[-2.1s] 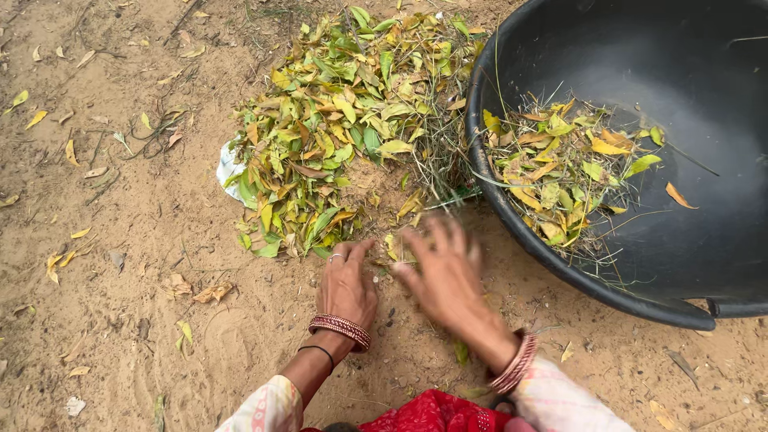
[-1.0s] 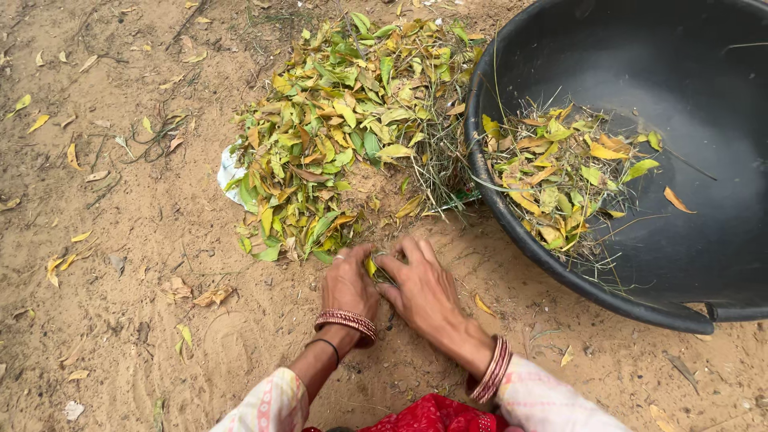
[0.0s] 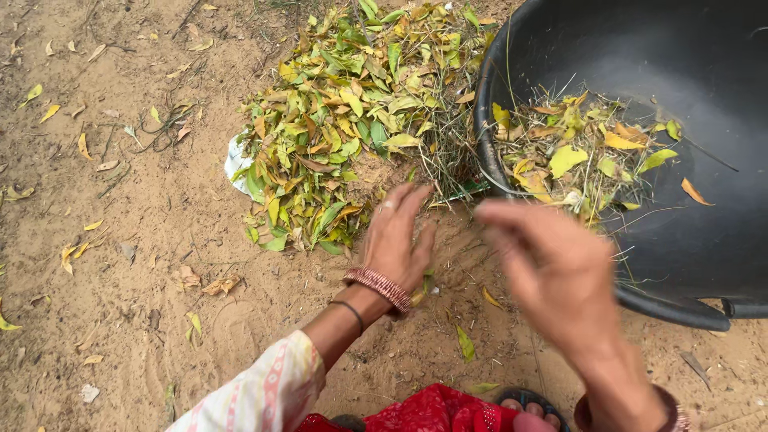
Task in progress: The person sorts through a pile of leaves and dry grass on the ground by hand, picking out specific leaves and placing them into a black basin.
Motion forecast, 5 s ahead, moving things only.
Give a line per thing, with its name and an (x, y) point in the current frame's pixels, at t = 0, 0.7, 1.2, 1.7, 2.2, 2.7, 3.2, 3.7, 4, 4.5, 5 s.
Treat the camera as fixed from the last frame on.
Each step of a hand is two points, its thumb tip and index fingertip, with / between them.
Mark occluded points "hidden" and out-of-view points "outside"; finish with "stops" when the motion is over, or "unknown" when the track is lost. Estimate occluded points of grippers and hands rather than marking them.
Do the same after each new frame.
few narrow green leaves: (422, 290) (437, 301) (457, 302) hidden hidden hidden hidden hidden hidden hidden hidden
left hand: (428, 220)/(425, 175) (375, 252)/(376, 247) (427, 274)/(429, 266) (496, 166)/(496, 145) (428, 265)/(421, 226) (370, 274)/(380, 268) (392, 263)/(372, 224) (340, 253)/(335, 238) (373, 270)/(375, 242) (343, 263)/(342, 240) (328, 273)/(340, 255)
right hand: (494, 234)/(489, 209) (449, 271)/(444, 266) (454, 336)/(448, 290) (495, 220)/(490, 209) (440, 274)/(431, 259) (388, 297)/(380, 258) (432, 228)/(419, 206) (360, 279)/(362, 254) (423, 228)/(440, 193) (415, 235)/(420, 210) (443, 220)/(451, 203)

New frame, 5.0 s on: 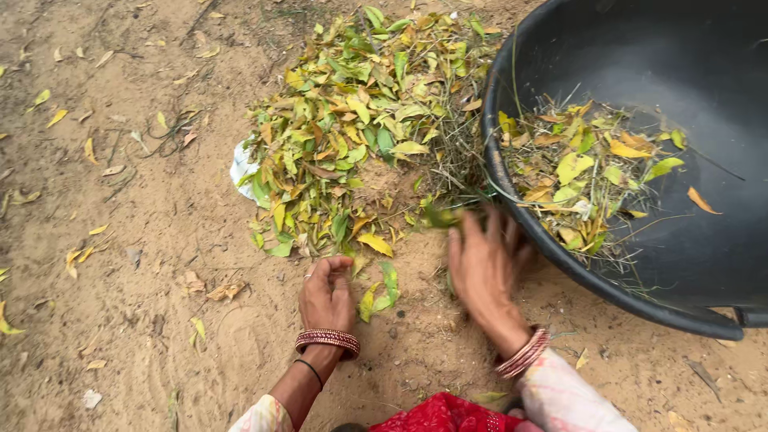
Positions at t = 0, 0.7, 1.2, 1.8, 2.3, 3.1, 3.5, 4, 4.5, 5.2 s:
handful of green and yellow leaves: hidden hidden hidden hidden hidden hidden (422, 261) (441, 258) (421, 248) (421, 262)
left hand: (336, 281)/(348, 264) (395, 306)/(381, 272) (359, 284)/(388, 255) (416, 314)/(401, 274) (381, 280)/(390, 269) (388, 290)/(395, 279) (373, 286)/(363, 239) (409, 281)/(414, 269) (400, 280)/(406, 256) (413, 293)/(395, 243)
right hand: (450, 230)/(459, 213) (431, 288)/(435, 262) (470, 224)/(458, 197) (464, 259)/(461, 244) (443, 255)/(426, 228) (443, 273)/(441, 252) (456, 238)/(454, 215) (454, 274)/(449, 242) (434, 273)/(431, 241) (439, 298)/(439, 233)

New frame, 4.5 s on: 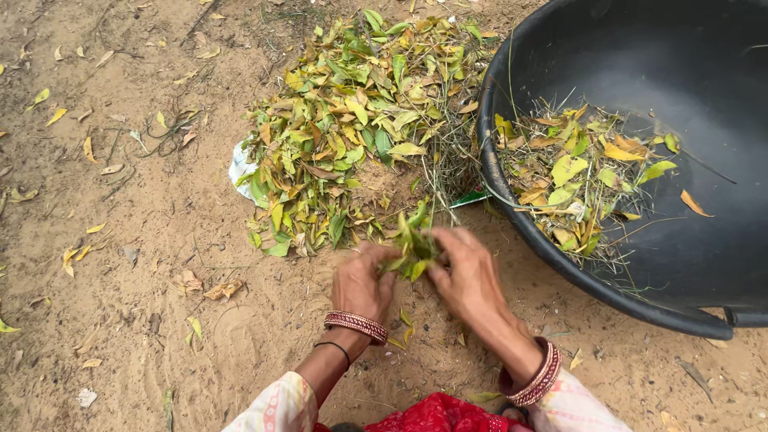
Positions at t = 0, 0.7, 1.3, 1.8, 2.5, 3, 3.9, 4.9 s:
handful of green and yellow leaves: (413, 244) (413, 257) (528, 176) (567, 176) stops
left hand: (392, 276)/(398, 251) (405, 288)/(387, 238) (520, 180)/(542, 137) (403, 238)/(414, 233) (395, 306)/(414, 299) (362, 274)/(357, 253) (371, 270)/(364, 248) (351, 261)/(355, 252)
right hand: (426, 268)/(423, 237) (431, 292)/(431, 228) (534, 181)/(530, 135) (442, 242)/(422, 224) (412, 251)/(407, 233) (393, 270)/(390, 240) (442, 251)/(456, 226) (431, 247)/(422, 233)

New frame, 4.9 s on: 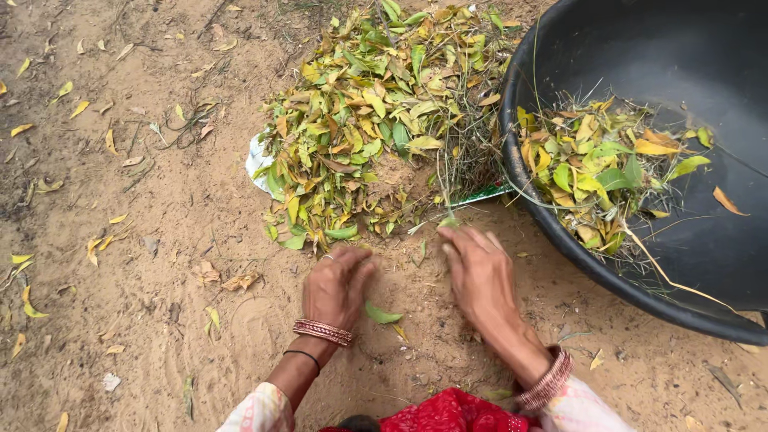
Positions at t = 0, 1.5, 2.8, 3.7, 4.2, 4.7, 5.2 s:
small bunch of mixed leaves: hidden (426, 191) (535, 162) stops
clump of dry grass and leaf scraps: hidden hidden hidden hidden hidden (369, 272) (519, 161)
left hand: (364, 261)/(368, 251) (421, 194)/(425, 185) (393, 332)/(412, 314) (363, 256)/(388, 239) (367, 279)/(374, 253) (359, 268)/(360, 262) (464, 169)/(476, 127)
right hand: (445, 246)/(436, 232) (444, 223)/(446, 211) (432, 320)/(421, 279) (453, 247)/(454, 226) (408, 284)/(407, 266) (378, 296)/(390, 282) (517, 171)/(534, 135)

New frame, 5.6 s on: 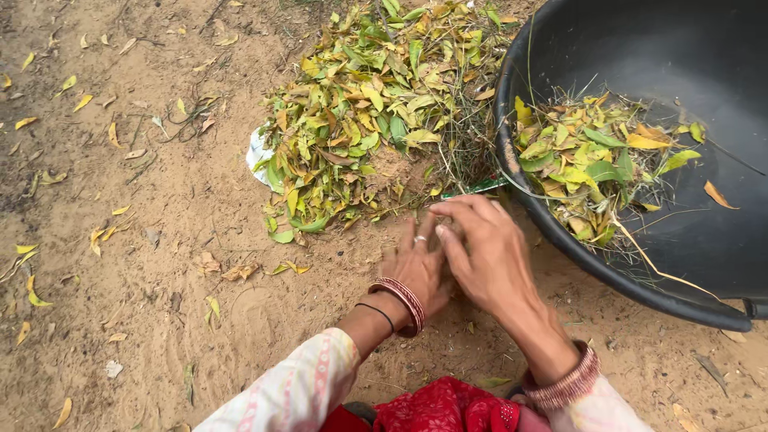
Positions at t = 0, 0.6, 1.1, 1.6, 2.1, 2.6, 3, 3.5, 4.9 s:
left hand: (450, 279)/(453, 226) (404, 282)/(421, 271) (372, 261)/(370, 239) (403, 263)/(404, 225) (341, 246)/(326, 214) (356, 259)/(364, 264) (350, 251)/(352, 234) (362, 255)/(360, 239) (459, 190)/(455, 144)
right hand: (447, 232)/(439, 211) (431, 267)/(419, 247) (412, 259)/(404, 231) (440, 227)/(429, 215) (379, 256)/(380, 236) (385, 267)/(374, 249) (390, 250)/(383, 225) (410, 193)/(410, 203) (510, 172)/(505, 158)

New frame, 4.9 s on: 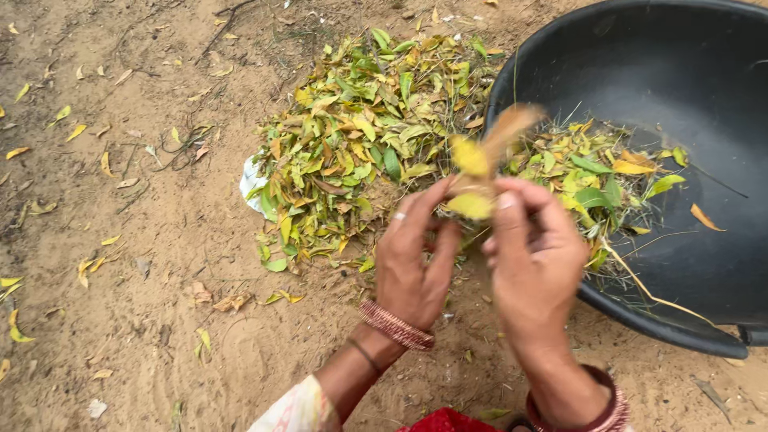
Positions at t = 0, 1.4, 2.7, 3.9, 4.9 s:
bunch of yellow leaves with a long brown leaf: (482, 168) (550, 144) stops
handful of leaves and dry grass: hidden (405, 278) (410, 257) (519, 163) (519, 163)
left hand: (455, 221)/(451, 176) (384, 286)/(382, 266) (399, 245)/(404, 226) (466, 194)/(469, 155) (401, 176)/(405, 186)
right hand: (504, 205)/(498, 190) (425, 306)/(424, 280) (429, 260)/(416, 235) (492, 207)/(480, 174) (527, 192)/(548, 150)

